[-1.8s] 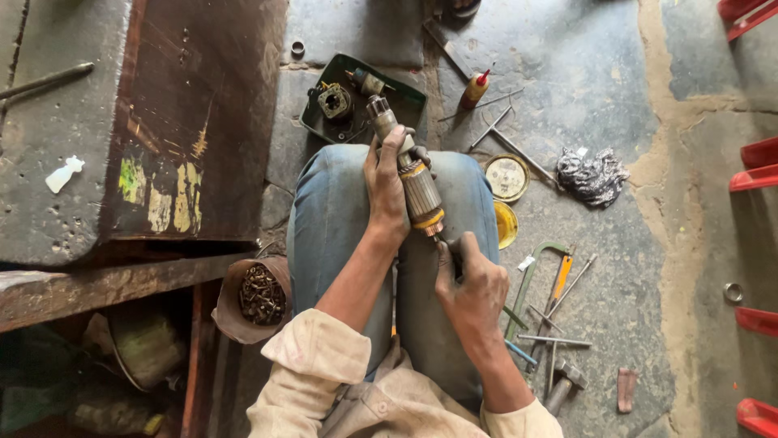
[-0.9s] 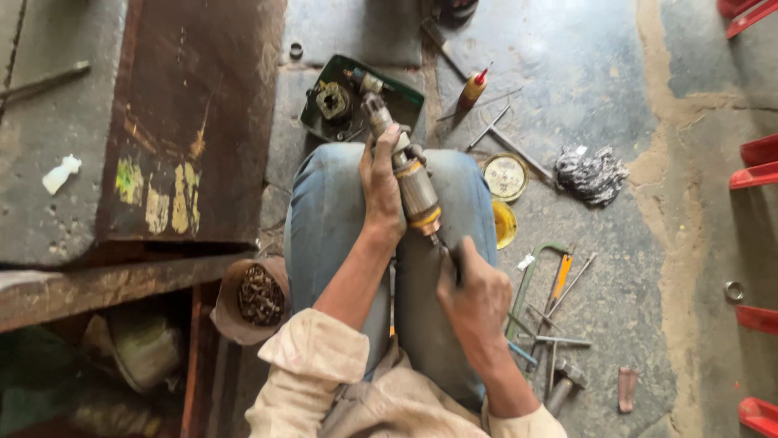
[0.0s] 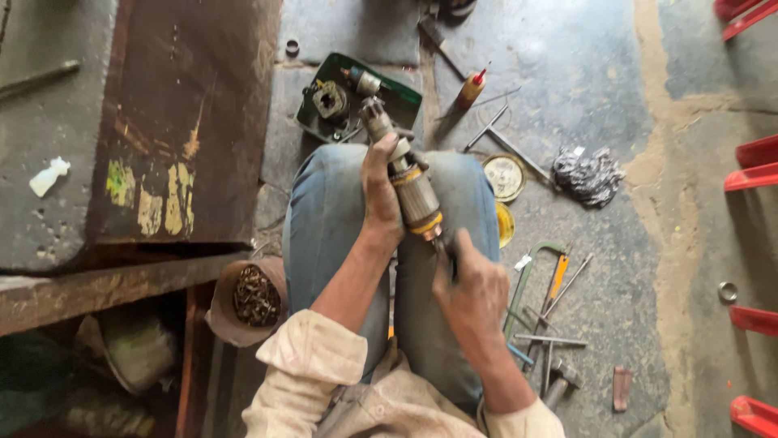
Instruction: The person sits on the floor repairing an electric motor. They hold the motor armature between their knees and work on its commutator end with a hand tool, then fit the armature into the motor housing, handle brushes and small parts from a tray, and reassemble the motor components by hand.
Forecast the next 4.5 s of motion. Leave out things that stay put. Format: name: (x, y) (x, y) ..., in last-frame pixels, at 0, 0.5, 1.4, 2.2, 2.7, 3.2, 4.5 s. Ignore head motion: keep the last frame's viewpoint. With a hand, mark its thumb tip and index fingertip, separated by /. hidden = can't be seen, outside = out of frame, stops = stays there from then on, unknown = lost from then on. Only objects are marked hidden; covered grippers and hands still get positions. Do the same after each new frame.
left hand: (385, 137)/(401, 140) (383, 139)/(407, 135) (390, 137)/(406, 133) (395, 129)/(403, 133) (396, 129)/(402, 131) (399, 128)/(404, 130) (388, 139)/(405, 139)

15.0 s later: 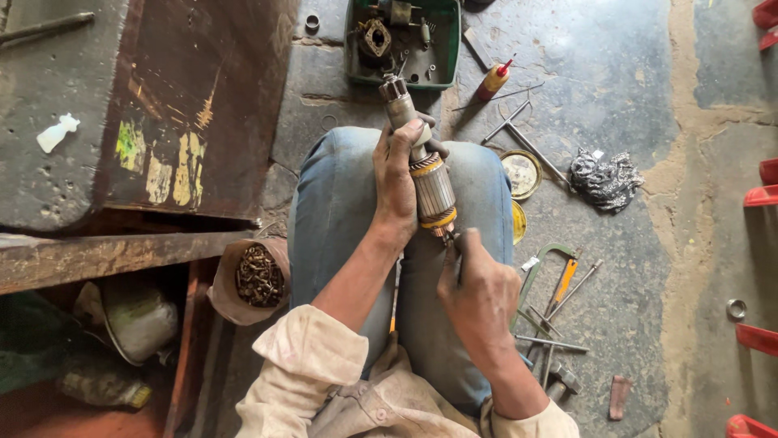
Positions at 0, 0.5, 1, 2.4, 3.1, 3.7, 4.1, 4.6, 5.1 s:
motor armature with pinion gear: (425, 165) (419, 181) (406, 204) (416, 186) (414, 182) (415, 180) (417, 179) (413, 181) (411, 181)
small dark scraping blade: (456, 247) (507, 277) (445, 380) (475, 293) (462, 286) (456, 277) (462, 281) (476, 286) (463, 279)
left hand: (414, 124)/(427, 121) (400, 139)/(421, 135) (387, 171)/(411, 160) (404, 146)/(414, 137) (400, 148)/(411, 137) (404, 146)/(413, 134) (402, 144)/(413, 132) (395, 147)/(413, 135) (392, 147)/(409, 136)
right hand: (453, 251)/(462, 250) (490, 280)/(496, 270) (478, 393)/(444, 370) (463, 292)/(476, 296) (452, 282)/(464, 291) (445, 275)/(456, 283) (453, 276)/(466, 285) (467, 282)/(477, 283) (456, 274)/(463, 282)

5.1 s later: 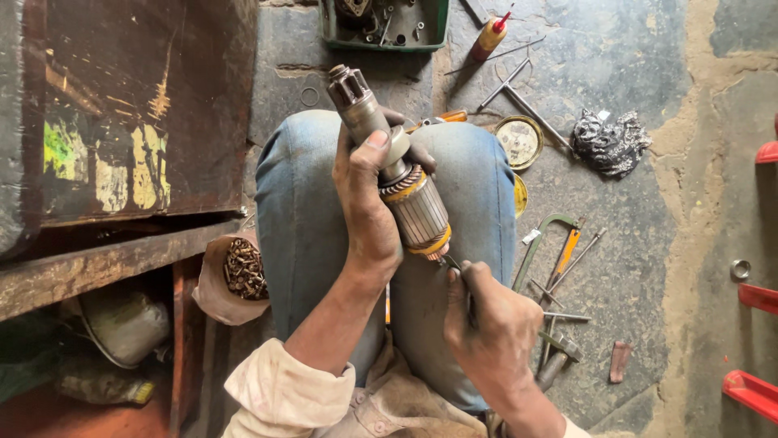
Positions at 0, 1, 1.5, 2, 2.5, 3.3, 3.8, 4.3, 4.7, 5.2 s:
motor armature with pinion gear: (397, 174) (400, 173) (402, 171) (406, 172) (404, 176) (402, 176) (402, 173) (408, 172) (406, 166) (407, 159)
small dark scraping blade: (461, 275) (458, 272) (455, 267) (452, 256) (474, 269) (463, 266) (457, 265) (458, 264) (451, 257) (452, 256)
left hand: (373, 137)/(393, 120) (376, 130)/(398, 119) (381, 126)/(400, 118) (379, 127)/(398, 112) (374, 129)/(400, 116) (370, 131)/(401, 115) (373, 130)/(401, 114) (383, 120)/(408, 110) (379, 111)/(400, 107) (386, 105)/(401, 103)
right hand: (453, 270)/(462, 278) (450, 266)/(461, 277) (449, 266)/(460, 275) (448, 265)/(461, 266) (467, 274)/(475, 254) (457, 270)/(464, 267) (452, 264)/(457, 271) (452, 265)/(459, 262) (445, 259)/(453, 262) (445, 257)/(454, 256)

